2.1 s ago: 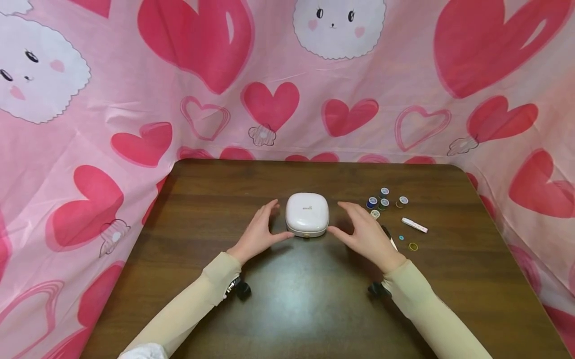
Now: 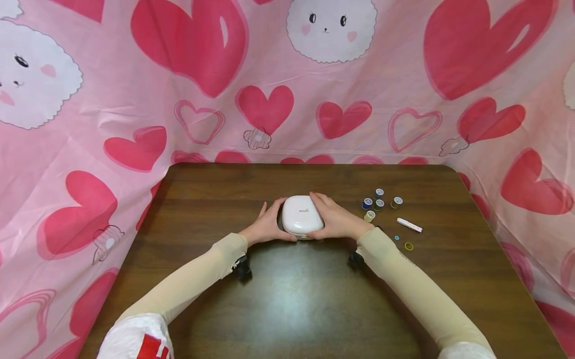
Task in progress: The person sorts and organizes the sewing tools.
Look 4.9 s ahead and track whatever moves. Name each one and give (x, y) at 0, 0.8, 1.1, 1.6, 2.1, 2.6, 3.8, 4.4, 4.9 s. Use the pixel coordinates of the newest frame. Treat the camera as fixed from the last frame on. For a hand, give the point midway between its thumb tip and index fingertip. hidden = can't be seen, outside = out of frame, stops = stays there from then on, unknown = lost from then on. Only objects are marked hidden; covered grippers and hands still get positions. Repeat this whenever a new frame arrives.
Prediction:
right hand: (309, 215) (309, 215) (309, 215) (309, 215) (312, 211) (313, 211) (316, 208) (321, 198) (324, 186)

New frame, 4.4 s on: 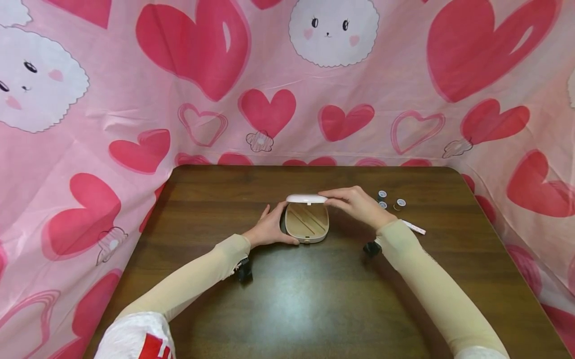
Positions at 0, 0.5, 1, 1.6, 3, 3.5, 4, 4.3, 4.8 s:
right hand: (323, 201) (326, 189) (327, 180) (327, 175) (329, 179) (331, 188) (323, 203) (316, 208) (311, 216)

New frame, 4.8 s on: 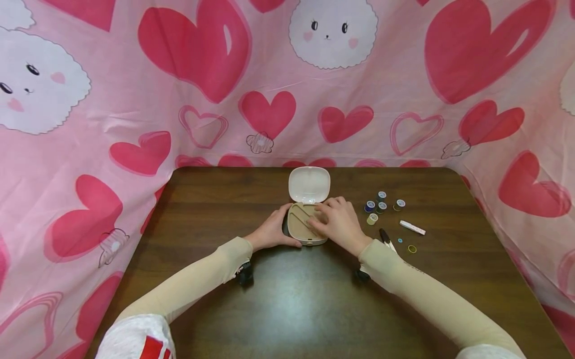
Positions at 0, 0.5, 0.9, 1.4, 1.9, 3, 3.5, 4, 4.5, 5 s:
tan divided insert tray: (308, 221) (308, 222) (308, 223) (309, 221) (310, 217) (342, 206) (345, 209) (344, 212) stops
right hand: (311, 216) (311, 225) (311, 225) (312, 225) (315, 220) (346, 211) (351, 212) stops

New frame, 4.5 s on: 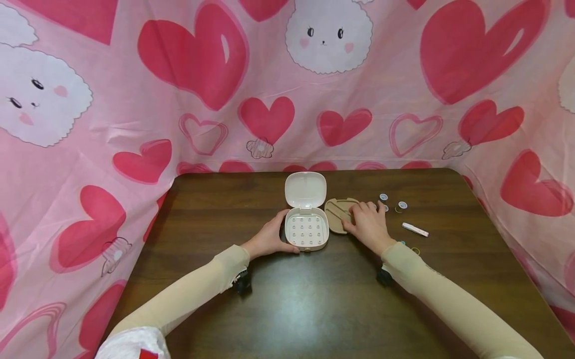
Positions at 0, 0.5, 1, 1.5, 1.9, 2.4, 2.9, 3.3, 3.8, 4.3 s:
right hand: (349, 218) (349, 219) (349, 216) (352, 213) (358, 217) (370, 221) (380, 219) (378, 223) stops

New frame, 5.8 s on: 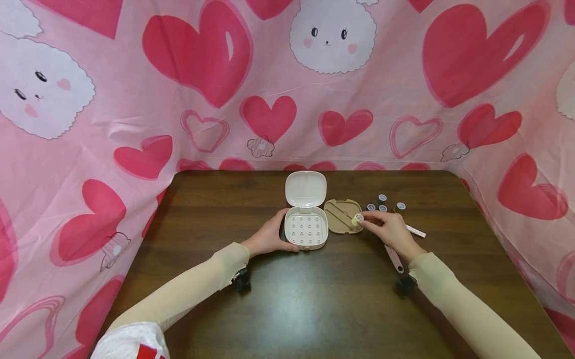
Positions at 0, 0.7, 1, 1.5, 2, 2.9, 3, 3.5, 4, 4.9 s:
pale yellow thread spool: (358, 219) (339, 215) (330, 213) (321, 212) (311, 213) (295, 214) stops
right hand: (361, 221) (341, 218) (334, 215) (323, 213) (314, 214) (296, 216) stops

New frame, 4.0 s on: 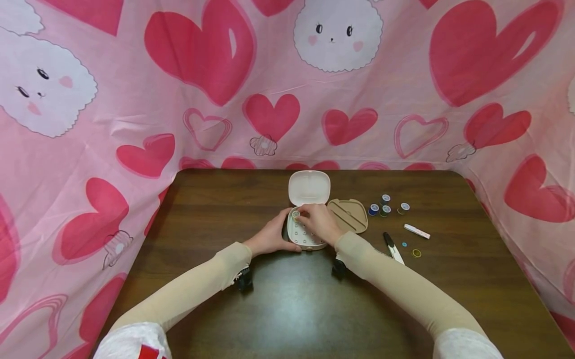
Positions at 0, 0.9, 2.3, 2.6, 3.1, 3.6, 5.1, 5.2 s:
right hand: (296, 217) (296, 218) (311, 210) (320, 209) (343, 207) (364, 209) (411, 206) (411, 207)

